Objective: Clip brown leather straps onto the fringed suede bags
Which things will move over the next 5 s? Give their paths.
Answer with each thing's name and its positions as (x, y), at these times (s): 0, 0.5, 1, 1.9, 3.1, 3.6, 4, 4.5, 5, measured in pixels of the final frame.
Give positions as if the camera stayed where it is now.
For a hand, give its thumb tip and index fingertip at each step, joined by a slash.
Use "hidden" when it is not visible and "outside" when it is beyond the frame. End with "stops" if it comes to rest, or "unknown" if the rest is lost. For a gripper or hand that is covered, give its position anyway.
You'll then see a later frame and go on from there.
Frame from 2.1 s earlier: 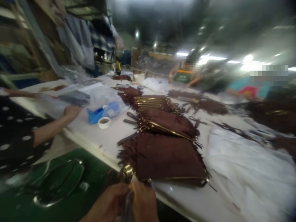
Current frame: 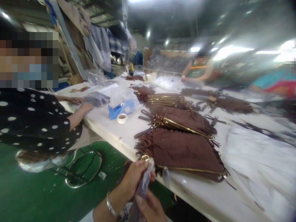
brown fringed suede bag: (183, 153) (183, 153) (183, 153) (183, 153) (173, 154) (233, 158) outside hidden hidden
long clear plastic sleeve: (142, 188) (143, 191) (142, 193) (141, 191) hidden hidden outside hidden hidden
left hand: (150, 161)/(151, 168) (150, 172)/(153, 180) (145, 166)/(152, 175) (141, 170)/(149, 178) unknown

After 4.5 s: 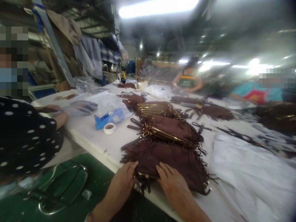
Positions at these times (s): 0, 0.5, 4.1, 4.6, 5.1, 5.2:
left hand: (133, 177)/(139, 164) (126, 186)/(131, 177) unknown
right hand: (162, 178)/(156, 169) (163, 183)/(155, 176) outside outside outside outside

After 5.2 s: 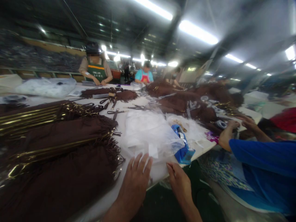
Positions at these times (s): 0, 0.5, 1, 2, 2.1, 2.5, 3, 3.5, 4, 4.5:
small clear plastic sleeve: (153, 151) (144, 148) (143, 148) (153, 154) (152, 153) (151, 154) (108, 193) outside outside hidden
left hand: (145, 173)/(152, 160) (139, 144)/(140, 151) (144, 153)/(146, 154) (148, 156)/(149, 148) (149, 160)/(150, 150) (152, 168)/(150, 152) (112, 212)/(116, 202) outside outside outside
right hand: (170, 166)/(167, 164) (156, 159)/(154, 158) (156, 158)/(153, 155) (163, 175)/(164, 164) (164, 180)/(163, 170) unknown

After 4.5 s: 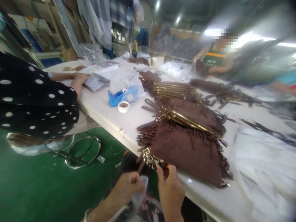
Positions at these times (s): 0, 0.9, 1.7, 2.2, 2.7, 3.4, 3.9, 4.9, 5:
small clear plastic sleeve: (140, 191) (133, 184) (134, 181) (132, 184) (134, 184) (143, 184) (141, 185) (138, 185) (138, 185)
short brown leather strap: (164, 170) (151, 169) (153, 168) (153, 169) (153, 169) (154, 168) stops
left hand: (147, 184)/(139, 188) (137, 182)/(134, 184) (140, 181)/(134, 181) (136, 180)/(134, 182) (137, 182)/(135, 183) (146, 182)/(146, 182) (142, 183)/(142, 184) (139, 182)/(139, 184) (139, 183)/(139, 185)
right hand: (160, 167)/(165, 168) (154, 171)/(153, 165) (154, 169)/(153, 166) (154, 169)/(151, 165) (152, 171)/(151, 165) (150, 172)/(150, 167) (150, 169)/(150, 168) (151, 167)/(152, 169) (151, 167)/(152, 169)

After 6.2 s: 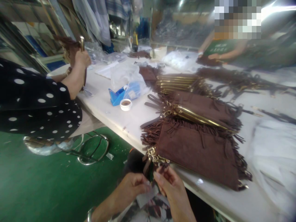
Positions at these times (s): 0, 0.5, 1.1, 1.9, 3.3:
small clear plastic sleeve: (147, 194) (148, 195) (148, 196) (153, 193) (162, 178)
left hand: (150, 187)/(149, 191) (150, 190)/(150, 194) (151, 192)/(150, 195) (154, 180)/(157, 191) (159, 172)/(160, 169)
right hand: (156, 172)/(158, 174) (156, 171)/(159, 174) (156, 172)/(158, 173) (159, 175)/(160, 178) (169, 171)/(168, 177)

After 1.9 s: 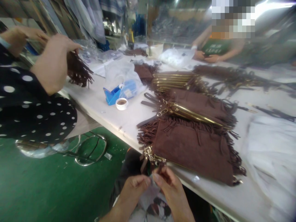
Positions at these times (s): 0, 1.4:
small clear plastic sleeve: (149, 192) (158, 177)
left hand: (151, 179)/(153, 190) (156, 171)/(157, 168)
right hand: (155, 175)/(157, 177) (166, 170)/(164, 176)

